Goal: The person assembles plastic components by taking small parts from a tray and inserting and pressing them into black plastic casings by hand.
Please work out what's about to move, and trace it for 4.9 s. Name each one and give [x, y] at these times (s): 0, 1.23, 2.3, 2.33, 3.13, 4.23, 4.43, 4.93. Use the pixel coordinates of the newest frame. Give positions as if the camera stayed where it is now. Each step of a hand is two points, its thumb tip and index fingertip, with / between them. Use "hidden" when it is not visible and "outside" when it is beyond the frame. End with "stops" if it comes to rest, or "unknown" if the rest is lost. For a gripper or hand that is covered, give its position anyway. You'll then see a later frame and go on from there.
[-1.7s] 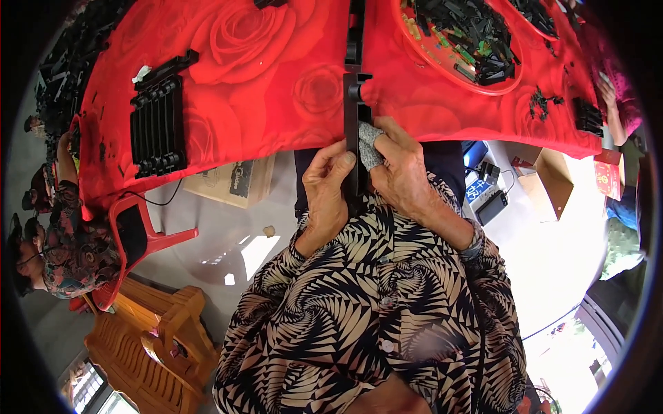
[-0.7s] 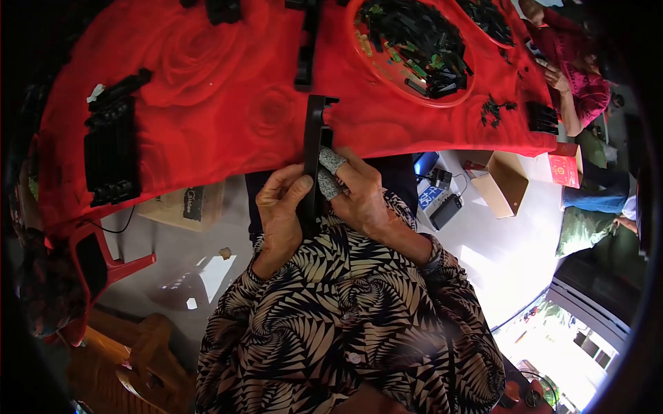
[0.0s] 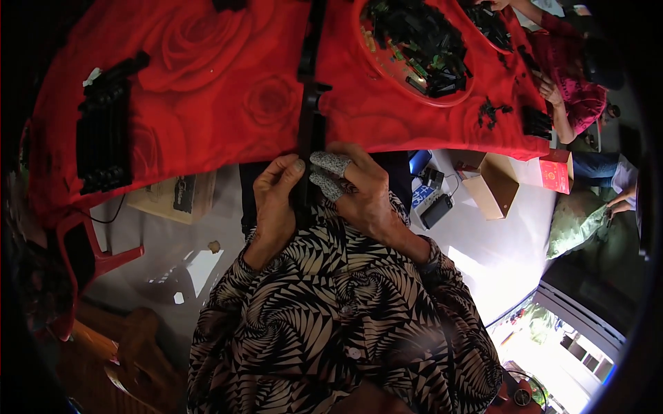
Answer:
long black plastic casing: [307, 150] [309, 151] [300, 142] [298, 144] [294, 147] [295, 150] [295, 150] [296, 142]
left hand: [297, 164]/[299, 159] [296, 158]/[302, 164] [285, 158]/[294, 158] stops
right hand: [324, 180]/[323, 158] [429, 68]/[425, 61] [345, 135]/[340, 111] [335, 140]/[330, 116] [308, 157]/[304, 142] [310, 166]/[300, 141] [308, 171]/[300, 146] [303, 174]/[305, 154]

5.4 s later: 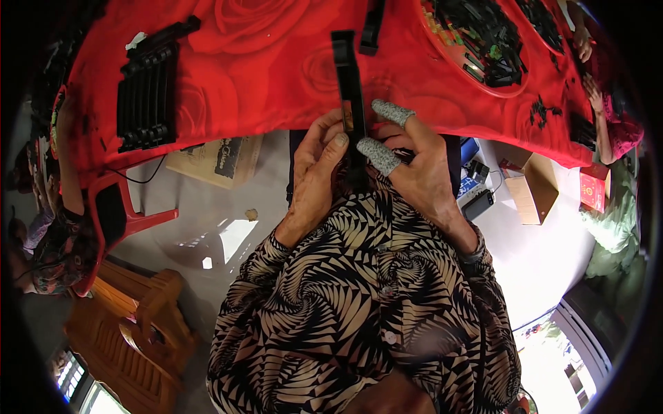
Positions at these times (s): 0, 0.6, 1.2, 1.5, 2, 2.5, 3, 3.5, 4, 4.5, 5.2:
long black plastic casing: [352, 109] [346, 112] [340, 122] [347, 127] [350, 134] [331, 127] [347, 139] [356, 141] [376, 147] [374, 123] [368, 126]
small orange insert: [348, 115] [352, 121] hidden hidden hidden [337, 133] hidden hidden hidden [375, 122] hidden
left hand: [344, 133]/[347, 113] [339, 123]/[336, 109] [342, 130]/[336, 110] [354, 145]/[343, 116] [360, 156]/[345, 124] [309, 124]/[311, 107] [348, 147]/[334, 116] [361, 154]/[353, 127] [375, 167]/[373, 125] [350, 146]/[366, 132] [359, 137]/[370, 141]
right hand: [371, 146]/[381, 112] [382, 152]/[377, 125] [378, 159]/[382, 142] [373, 155]/[371, 129] [375, 160]/[369, 130] [368, 164]/[374, 123] [383, 176]/[373, 144] [387, 166]/[380, 147] [405, 177]/[404, 162] [443, 127]/[440, 111] [483, 70]/[474, 60]

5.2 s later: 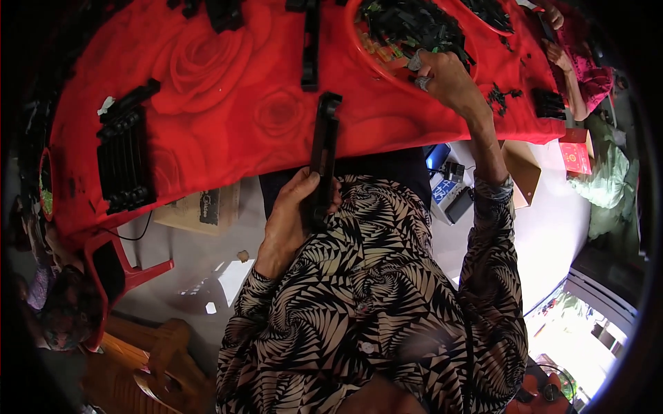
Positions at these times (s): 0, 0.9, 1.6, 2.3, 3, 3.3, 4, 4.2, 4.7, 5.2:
long black plastic casing: [323, 160] [330, 156] [326, 155] [324, 152] [330, 160] [310, 154] [295, 153] [296, 151] [300, 147] [336, 165]
small orange insert: hidden hidden hidden hidden [334, 157] [311, 148] [297, 158] [300, 157] hidden hidden
left hand: [315, 173]/[328, 174] [325, 159]/[347, 170] [340, 169]/[345, 171] [336, 169]/[348, 169] [344, 186]/[349, 174] [344, 186]/[339, 168] [345, 183]/[328, 163] [345, 179]/[330, 158] [347, 176]/[332, 157] [328, 159]/[348, 173]
right hand: [428, 76]/[417, 68] [432, 84]/[421, 77] [432, 87]/[413, 73] [363, 182]/[341, 162] [378, 216]/[367, 200] [385, 171]/[382, 151] [368, 193]/[368, 162] [366, 188]/[368, 158] [366, 182]/[366, 157] [393, 156]/[393, 131]

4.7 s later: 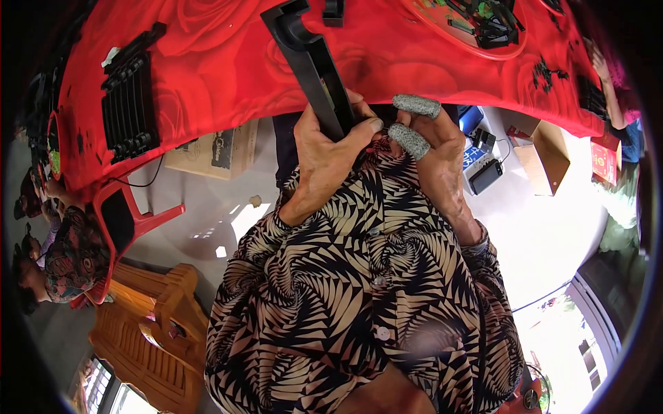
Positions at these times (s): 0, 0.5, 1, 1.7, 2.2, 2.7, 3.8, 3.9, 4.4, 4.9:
long black plastic casing: [321, 85] [362, 110] [357, 112] [352, 114] [352, 115] [354, 116] [347, 97] [348, 93] [345, 90] [346, 88]
left hand: [374, 123]/[358, 99] [353, 101]/[375, 121] [341, 96]/[368, 123] [342, 98]/[362, 126] [343, 97]/[362, 125] [343, 99]/[361, 129] [331, 126]/[328, 101] [332, 124]/[328, 97] [333, 118]/[331, 103] [338, 117]/[335, 97]
right hand: [396, 133]/[398, 104] [430, 108]/[431, 79] [401, 91]/[381, 76] [395, 96]/[369, 77] [391, 102]/[371, 86] [380, 118]/[373, 95] [344, 127]/[341, 89] [344, 124]/[340, 87] [343, 122]/[340, 80] [342, 121]/[342, 86]

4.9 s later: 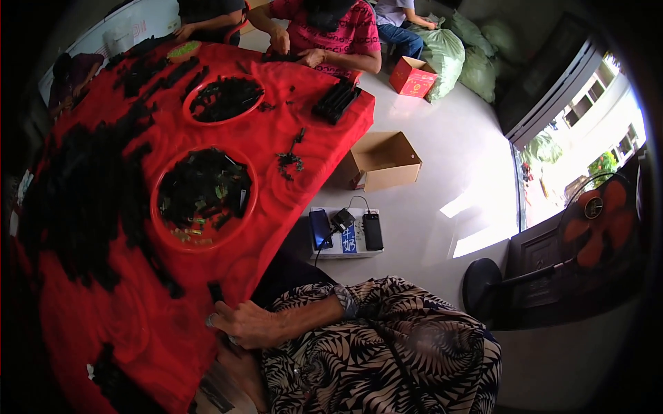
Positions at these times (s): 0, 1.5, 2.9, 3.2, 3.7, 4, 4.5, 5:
long black plastic casing: [221, 316] [225, 320] [251, 342] [260, 342] [260, 345] [260, 346] [265, 344] [267, 343]
left hand: [234, 333]/[225, 322] [239, 336]/[227, 324] [255, 349]/[248, 345] [266, 349]/[260, 347] stops
right hand: [236, 333]/[215, 319] [243, 338]/[223, 325] [261, 321]/[241, 326] [277, 325]/[265, 322] [278, 327]/[267, 323] stops

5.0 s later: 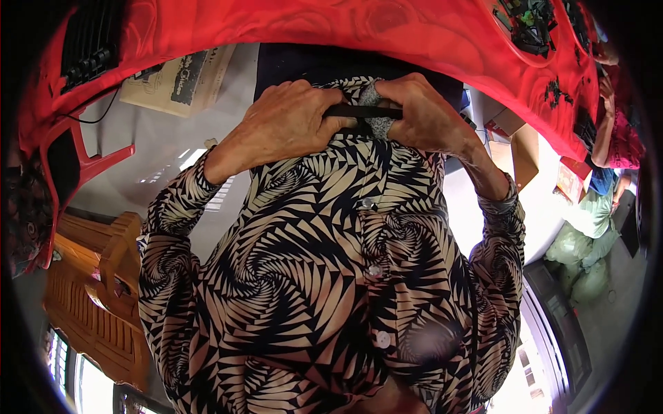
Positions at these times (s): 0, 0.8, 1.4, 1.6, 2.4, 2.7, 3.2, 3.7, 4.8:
long black plastic casing: [350, 111] [381, 47] outside outside outside outside outside outside outside
left hand: [343, 119]/[333, 109] [354, 71]/[345, 66] [400, 18]/outside [395, 13]/outside outside outside outside [394, 9]/outside [405, 36]/outside
right hand: [390, 125]/[385, 108] [412, 75]/[425, 33] outside outside outside outside outside outside [400, 19]/[384, 4]

